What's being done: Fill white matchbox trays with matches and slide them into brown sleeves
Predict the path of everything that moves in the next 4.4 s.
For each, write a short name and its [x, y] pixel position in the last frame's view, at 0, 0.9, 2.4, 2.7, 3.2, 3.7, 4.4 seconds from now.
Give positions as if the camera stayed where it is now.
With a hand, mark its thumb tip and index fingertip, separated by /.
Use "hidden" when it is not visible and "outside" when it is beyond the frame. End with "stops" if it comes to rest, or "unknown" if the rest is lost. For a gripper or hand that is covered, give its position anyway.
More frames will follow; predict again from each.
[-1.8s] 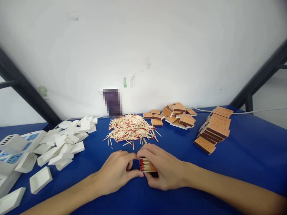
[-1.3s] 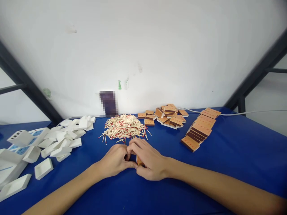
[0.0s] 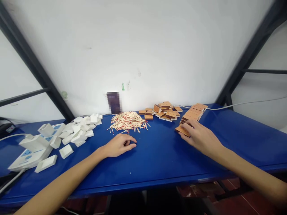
left hand: [136, 145]/[137, 144] [85, 138]/[87, 136] [120, 127]/[114, 133] [126, 134]/[121, 140] [124, 136]/[124, 138] [124, 137]/[127, 136] [124, 137]/[127, 138]
right hand: [181, 131]/[181, 129] [167, 118]/[167, 114] [144, 128]/[145, 128] [144, 130]/[144, 131] [144, 134]/[138, 134] [144, 133]/[140, 132] [143, 137]/[141, 139]

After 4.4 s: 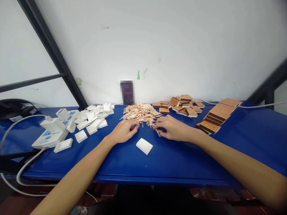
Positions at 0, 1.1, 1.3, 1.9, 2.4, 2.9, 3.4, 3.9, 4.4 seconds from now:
brown matchbox sleeve: hidden hidden hidden hidden [169, 134] [177, 128] stops
small bunch of matches: hidden [150, 126] [150, 128] [146, 131] [151, 132] [150, 132] [148, 132] stops
left hand: [137, 127]/[139, 129] [140, 122]/[141, 125] [141, 124]/[143, 125] [145, 130]/[146, 129] [146, 133]/[148, 131] [143, 131]/[144, 132] [141, 129]/[142, 131] [142, 132]/[142, 134] [140, 137]/[142, 137]
right hand: [158, 130]/[155, 132] [156, 131]/[152, 132] [154, 133]/[153, 134] [151, 132]/[148, 135] [164, 142]/[161, 132] [159, 129]/[160, 130] [161, 135]/[158, 137] [161, 140]/[160, 142] [154, 139]/[155, 142]

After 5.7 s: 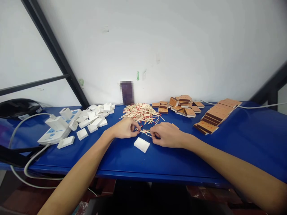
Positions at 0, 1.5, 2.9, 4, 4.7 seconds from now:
left hand: [138, 134]/[140, 133] [139, 134]/[137, 136] [139, 124]/[135, 122] [146, 132]/[145, 133] [142, 132]/[141, 130]
right hand: [156, 138]/[158, 139] [149, 137]/[151, 140] [146, 137]/[149, 138] [154, 133]/[153, 134] [151, 132]/[152, 134]

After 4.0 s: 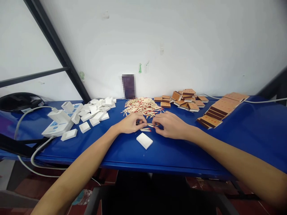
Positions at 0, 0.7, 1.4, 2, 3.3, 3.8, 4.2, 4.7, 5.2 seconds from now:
left hand: [147, 125]/[146, 127] [143, 126]/[142, 124] [141, 122]/[141, 123] [144, 127]/[146, 118] [143, 124]/[146, 122] [144, 124]/[146, 124] [145, 124]/[147, 124] [149, 126]/[146, 125] [148, 124]/[143, 125]
right hand: [155, 127]/[155, 128] [153, 126]/[154, 128] [152, 127]/[151, 129] [153, 128]/[149, 129] [157, 125]/[157, 126] [158, 126]/[158, 127] [156, 125]/[156, 127] [155, 122]/[154, 123] [155, 123]/[157, 125]

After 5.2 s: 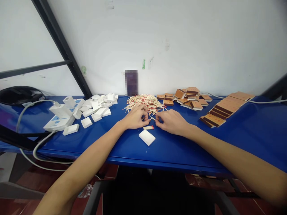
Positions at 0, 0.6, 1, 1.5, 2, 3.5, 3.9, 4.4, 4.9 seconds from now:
left hand: [150, 121]/[145, 122] [145, 116]/[148, 117] [144, 118]/[147, 119] [142, 117]/[145, 122] [143, 118]/[147, 120] [140, 121]/[144, 121] [141, 122]/[144, 122] [148, 125]/[147, 122] [149, 126]/[147, 124]
right hand: [157, 121]/[159, 123] [154, 120]/[153, 121] [155, 120]/[154, 122] [156, 121]/[153, 124] [153, 121]/[150, 122] [155, 121]/[151, 119] [155, 121]/[152, 120] [154, 125]/[152, 122] [151, 124]/[151, 124]

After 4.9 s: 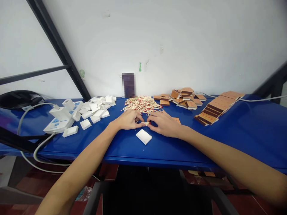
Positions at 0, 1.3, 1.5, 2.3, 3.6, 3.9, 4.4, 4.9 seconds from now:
white matchbox tray: [144, 137] [144, 137] [144, 137] [144, 137] [146, 133] [147, 133] [147, 132] [148, 129]
small bunch of matches: [145, 124] [146, 121] [147, 121] [148, 120] [146, 130] [146, 130] [146, 130] [148, 129]
left hand: [146, 125]/[144, 124] [145, 122]/[144, 122] [145, 122]/[144, 122] [146, 121]/[145, 121] [142, 134]/[143, 134] [143, 135]/[144, 132] [145, 136]/[143, 133] [139, 109]/[137, 115]
right hand: [148, 124]/[148, 124] [150, 122]/[147, 122] [151, 122]/[148, 123] [151, 122]/[150, 123] [147, 133]/[148, 135] [146, 132]/[148, 134] [147, 131]/[146, 133] [150, 124]/[144, 124]

